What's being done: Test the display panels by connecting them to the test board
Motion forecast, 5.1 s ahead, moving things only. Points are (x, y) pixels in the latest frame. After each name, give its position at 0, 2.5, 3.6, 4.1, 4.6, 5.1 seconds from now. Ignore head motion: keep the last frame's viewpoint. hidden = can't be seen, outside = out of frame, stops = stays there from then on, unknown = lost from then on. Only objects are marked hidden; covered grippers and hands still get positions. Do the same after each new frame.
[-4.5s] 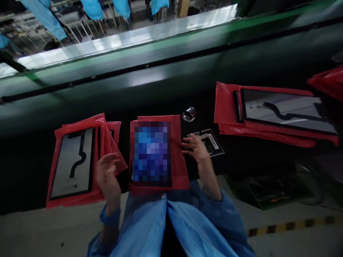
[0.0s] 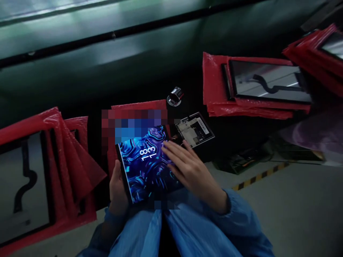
lit display panel with black bezel: (148, 160) hidden hidden (142, 152) stops

